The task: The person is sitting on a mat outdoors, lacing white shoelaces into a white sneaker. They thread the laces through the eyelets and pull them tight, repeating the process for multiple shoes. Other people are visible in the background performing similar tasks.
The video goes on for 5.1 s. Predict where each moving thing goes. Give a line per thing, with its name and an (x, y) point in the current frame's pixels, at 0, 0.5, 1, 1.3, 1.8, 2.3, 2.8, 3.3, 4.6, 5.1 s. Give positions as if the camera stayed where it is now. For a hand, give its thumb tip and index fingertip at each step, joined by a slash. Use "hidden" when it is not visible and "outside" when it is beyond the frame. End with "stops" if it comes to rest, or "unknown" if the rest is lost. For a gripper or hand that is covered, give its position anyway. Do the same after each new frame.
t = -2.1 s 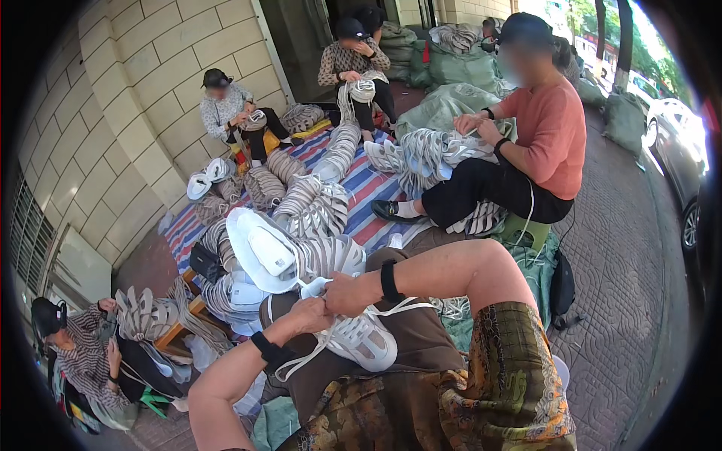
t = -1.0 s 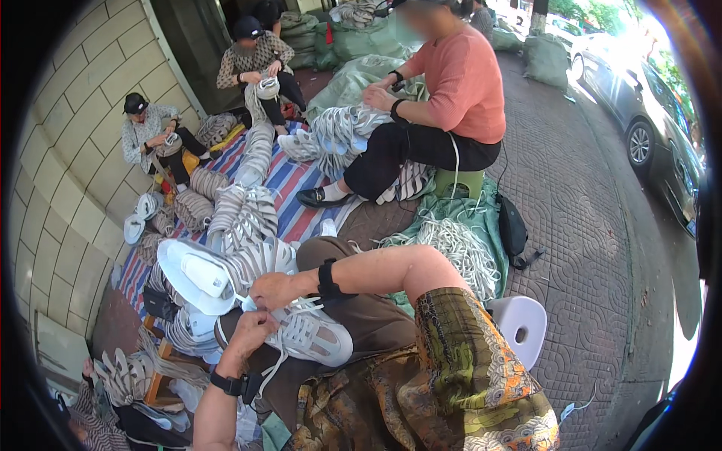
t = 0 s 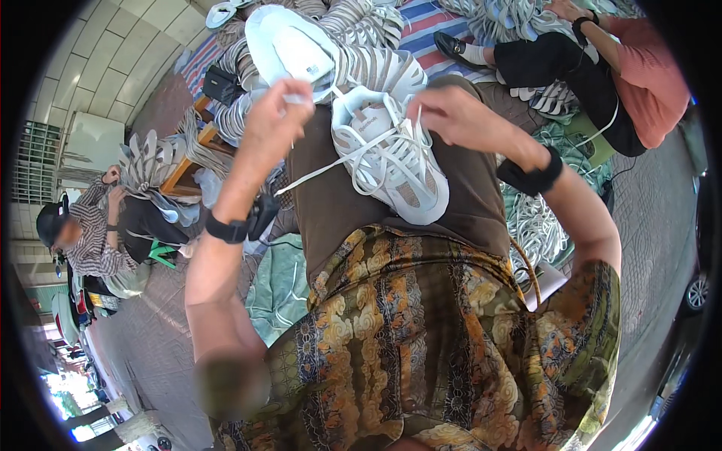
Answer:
white and beige sneaker upper: (389, 156) (390, 155) (388, 157) (387, 155) (383, 157) (378, 164) (382, 156) (391, 153) stops
white shoelace: (381, 152) (383, 152) (380, 147) (378, 145) (374, 149) (378, 153) (375, 155) (396, 150) (395, 142) (394, 148)
left hand: (312, 104)/(312, 93) (337, 164)/(338, 164) (276, 181)/(278, 183) (275, 207)/(278, 206) (232, 225)/(235, 221) (196, 231)/(198, 224) (353, 183)/(348, 175) (394, 165)/(386, 157) (370, 164)/(371, 147) (344, 163)/(339, 148)
right hand: (418, 119)/(414, 117) (419, 140)/(418, 129) (433, 124)/(428, 120) (423, 104)/(422, 98) (414, 124)/(418, 124) (402, 140)/(409, 139) (399, 154)/(404, 145) (404, 133)/(402, 130) (519, 14)/(525, 13) (450, 72)/(444, 63)

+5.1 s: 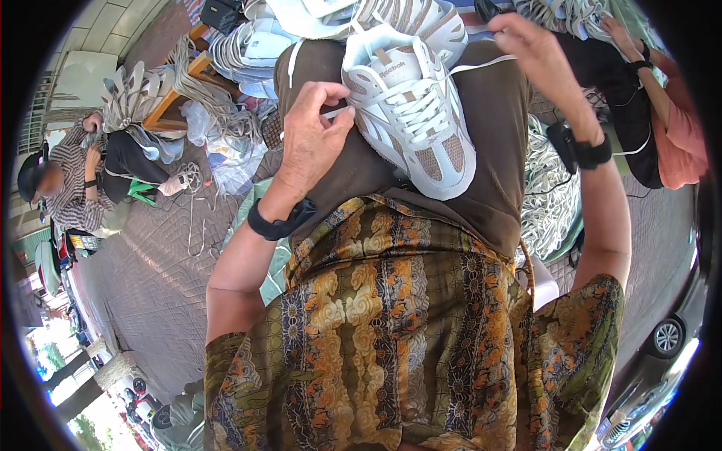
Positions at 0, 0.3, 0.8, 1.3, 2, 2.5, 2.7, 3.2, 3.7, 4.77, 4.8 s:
left hand: (353, 112)/(349, 94) (352, 125)/(350, 114) (270, 117)/(276, 105) (228, 132)/(224, 137) (222, 169)/(220, 173) (211, 192)/(211, 191) (208, 196)/(207, 194) (216, 204)/(216, 209) (234, 208)/(234, 209) (359, 84)/(363, 77) (366, 83)/(369, 76)
right hand: (500, 39)/(494, 28) (465, 84)/(457, 69) (552, 46)/(546, 38) (544, 117)/(538, 94) (559, 45)/(551, 33) (640, 158)/(638, 152) (637, 166)/(638, 159) (480, 78)/(474, 75) (452, 73)/(451, 68) (444, 70)/(443, 70) (444, 70)/(443, 70)

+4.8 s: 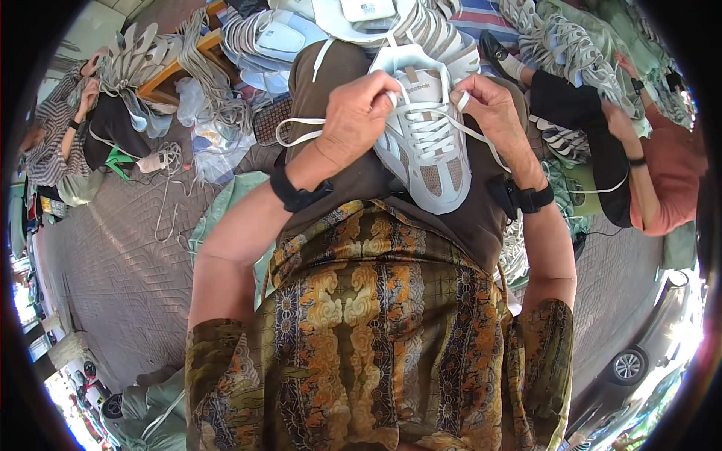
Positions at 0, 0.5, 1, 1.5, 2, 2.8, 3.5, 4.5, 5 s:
white and beige sneaker upper: (422, 127) (421, 128) (421, 127) (421, 127) (424, 133) (423, 137) (420, 113) (422, 131) (427, 135)
left hand: (387, 94)/(392, 89) (391, 110)/(395, 105) (390, 109)/(393, 104) (389, 104)/(399, 93) (393, 114)/(397, 99) (405, 105)/(406, 103) (460, 286)/(461, 283) (396, 96)/(401, 90) (402, 96)/(399, 91)
right hand: (455, 97)/(454, 97) (455, 95)/(454, 97) (452, 97)/(451, 98) (467, 98)/(466, 93) (458, 100)/(444, 83) (437, 94)/(435, 91) (214, 249)/(223, 229) (476, 113)/(482, 110) (486, 107)/(483, 114)

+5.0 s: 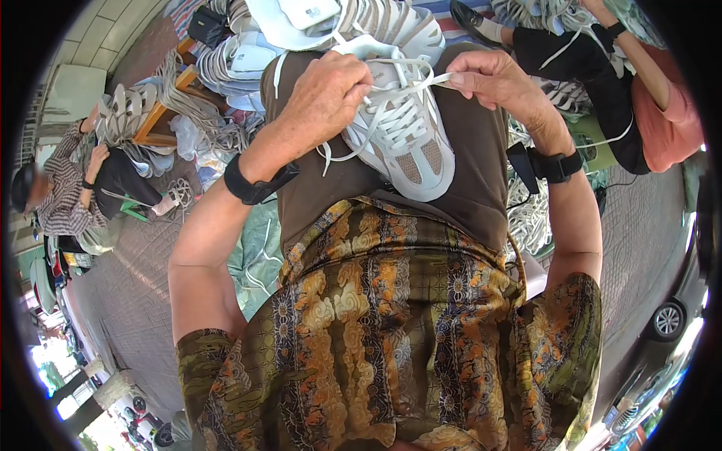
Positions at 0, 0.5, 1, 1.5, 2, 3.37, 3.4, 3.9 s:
white and beige sneaker upper: (399, 121) (386, 124) (387, 123) (394, 115) (385, 124) (394, 123) stops
white shoelace: (396, 109) (374, 105) (373, 105) (380, 97) (371, 108) (391, 112) (391, 111) (394, 102)
left hand: (364, 89)/(360, 84) (317, 97)/(313, 102) (301, 105)/(300, 111) (307, 113)/(304, 119) (285, 127)/(284, 132) (361, 112)/(356, 107) (358, 112)/(354, 108) (354, 109)/(359, 97)
right hand: (453, 77)/(454, 85) (431, 54)/(421, 69) (425, 71)/(421, 84) (429, 40)/(438, 48) (409, 62)/(415, 89) (395, 81)/(402, 70) (393, 82)/(401, 72) (424, 62)/(416, 71)

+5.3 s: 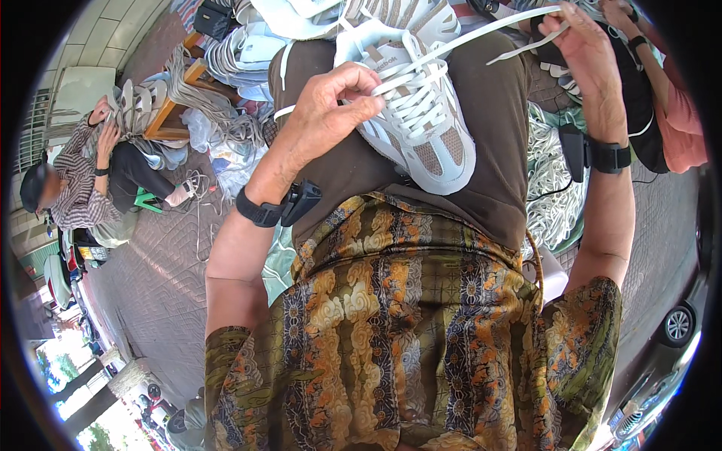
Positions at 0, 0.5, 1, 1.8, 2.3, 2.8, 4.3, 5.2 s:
white shoelace: (414, 88) (415, 90) (414, 90) (405, 92) (395, 99) (402, 95) (411, 93) (408, 99)
left hand: (381, 105)/(375, 101) (387, 111)/(386, 95) (379, 107)/(380, 88) (341, 98)/(339, 97) (301, 108)/(300, 108) (291, 120)/(291, 113) (232, 176)/(234, 173) (360, 92)/(355, 89)
right hand: (571, 6)/(563, 9) outside outside (441, 71)/(445, 59) (426, 72)/(426, 67) (452, 56)/(444, 39) (592, 123)/(594, 126) (436, 48)/(433, 47)

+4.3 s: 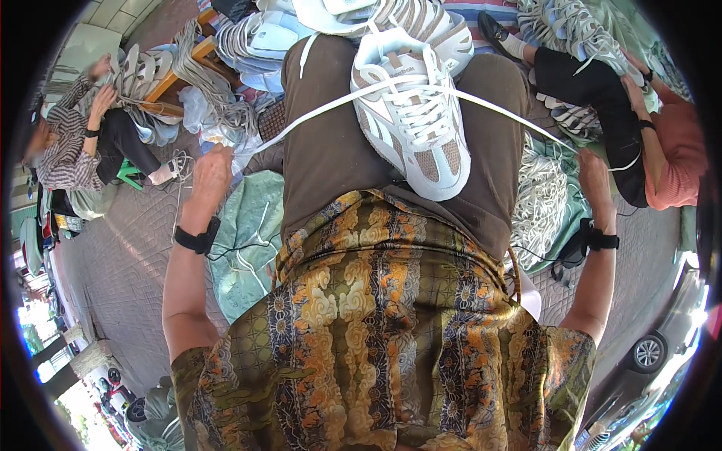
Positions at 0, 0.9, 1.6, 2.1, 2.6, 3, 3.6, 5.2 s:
left hand: (226, 158)/(228, 155) (374, 93)/(370, 89) (379, 99)/(378, 93) (368, 95)/(376, 89) (386, 85)/(390, 81) (368, 95)/(374, 84) (378, 92)/(381, 87) (367, 73)/(383, 62)
right hand: (581, 154)/(582, 157) (452, 65)/(449, 63) (452, 73)/(453, 69) (447, 70)/(449, 69) (449, 70)/(449, 68) (454, 48)/(450, 43) (406, 80)/(399, 75) (417, 64)/(417, 55)

